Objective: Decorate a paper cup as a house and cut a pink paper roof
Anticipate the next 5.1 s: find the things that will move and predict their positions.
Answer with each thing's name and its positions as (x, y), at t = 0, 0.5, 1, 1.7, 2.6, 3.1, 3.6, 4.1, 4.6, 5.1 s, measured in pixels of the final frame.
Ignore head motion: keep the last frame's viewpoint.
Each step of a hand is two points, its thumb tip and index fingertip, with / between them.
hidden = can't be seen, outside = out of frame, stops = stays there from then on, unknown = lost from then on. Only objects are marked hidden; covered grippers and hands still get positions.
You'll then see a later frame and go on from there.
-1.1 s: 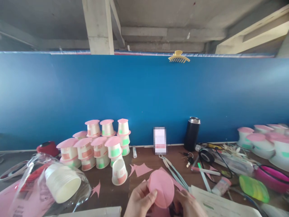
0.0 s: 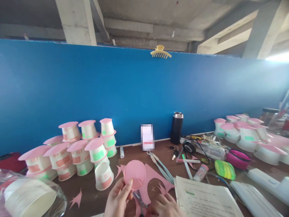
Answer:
pink paper circle: (135, 175) (143, 178) (147, 193) (151, 201) (151, 204) (150, 204) stops
black-handled scissors: (141, 204) (145, 187) (148, 173) stops
pink glue stick: (201, 173) (201, 173) (201, 173) (201, 173) (201, 173) (202, 170) (200, 153) (162, 194) (160, 197) (157, 201)
pink paper sheet with cut-outs: (147, 186) (149, 172) (143, 176) (142, 180) stops
left hand: (133, 179)/(132, 185) (142, 182)/(142, 183) (140, 198)/(136, 183) (144, 211)/(149, 203) (144, 203)/(148, 207) (145, 200)/(147, 205) (143, 198)/(143, 207) (142, 198)/(143, 209) (142, 199)/(144, 208) (143, 200)/(144, 208)
right hand: (147, 216)/outside (155, 188)/(153, 182) (155, 191)/(155, 179) (153, 193)/(153, 185) (161, 180)/(161, 176) (194, 161)/(205, 165) (195, 155)/(210, 146) (158, 197)/(159, 204) (156, 202)/(158, 208) (157, 208)/(155, 210)

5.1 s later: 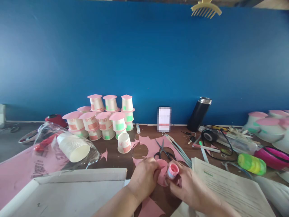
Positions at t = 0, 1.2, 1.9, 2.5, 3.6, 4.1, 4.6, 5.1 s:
pink glue stick: (172, 172) (178, 178) (178, 176) (178, 172) (173, 176) (173, 178) (171, 172) (174, 165)
right hand: (171, 176)/(170, 178) (179, 180)/(174, 179) (174, 178)/(172, 177) (172, 173)/(171, 171) (171, 176)/(169, 177) (171, 178)/(169, 180) (167, 171)/(169, 172) (170, 167)/(171, 166)

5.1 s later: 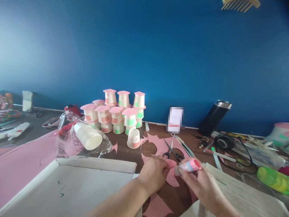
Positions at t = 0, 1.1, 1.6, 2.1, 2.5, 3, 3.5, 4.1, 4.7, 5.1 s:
pink paper circle: (172, 172) (171, 172) (171, 172) (173, 172) (177, 163) (178, 160) (180, 158) stops
pink glue stick: (188, 167) (192, 172) (212, 158) (215, 156) (218, 155) stops
left hand: (166, 168)/(168, 175) (166, 169)/(167, 175) (168, 169)/(169, 176) (170, 169)/(171, 173) (171, 166)/(173, 166) (169, 162)/(173, 150) (168, 154)/(165, 164) (173, 158)/(170, 167) stops
right hand: (181, 168)/(181, 168) (186, 170)/(189, 178) (203, 154)/(207, 160) unknown

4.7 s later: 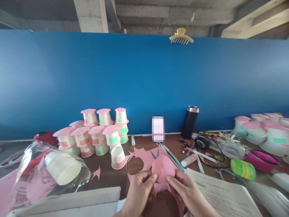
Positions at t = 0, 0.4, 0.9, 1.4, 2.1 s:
left hand: (157, 172)/(157, 182) (157, 172)/(157, 182) (158, 172)/(158, 183) (158, 175)/(158, 183) (161, 177)/(159, 186)
right hand: (165, 174)/(165, 182) (165, 174)/(168, 184) (165, 174)/(168, 184) (165, 175)/(167, 185) (165, 173)/(161, 174)

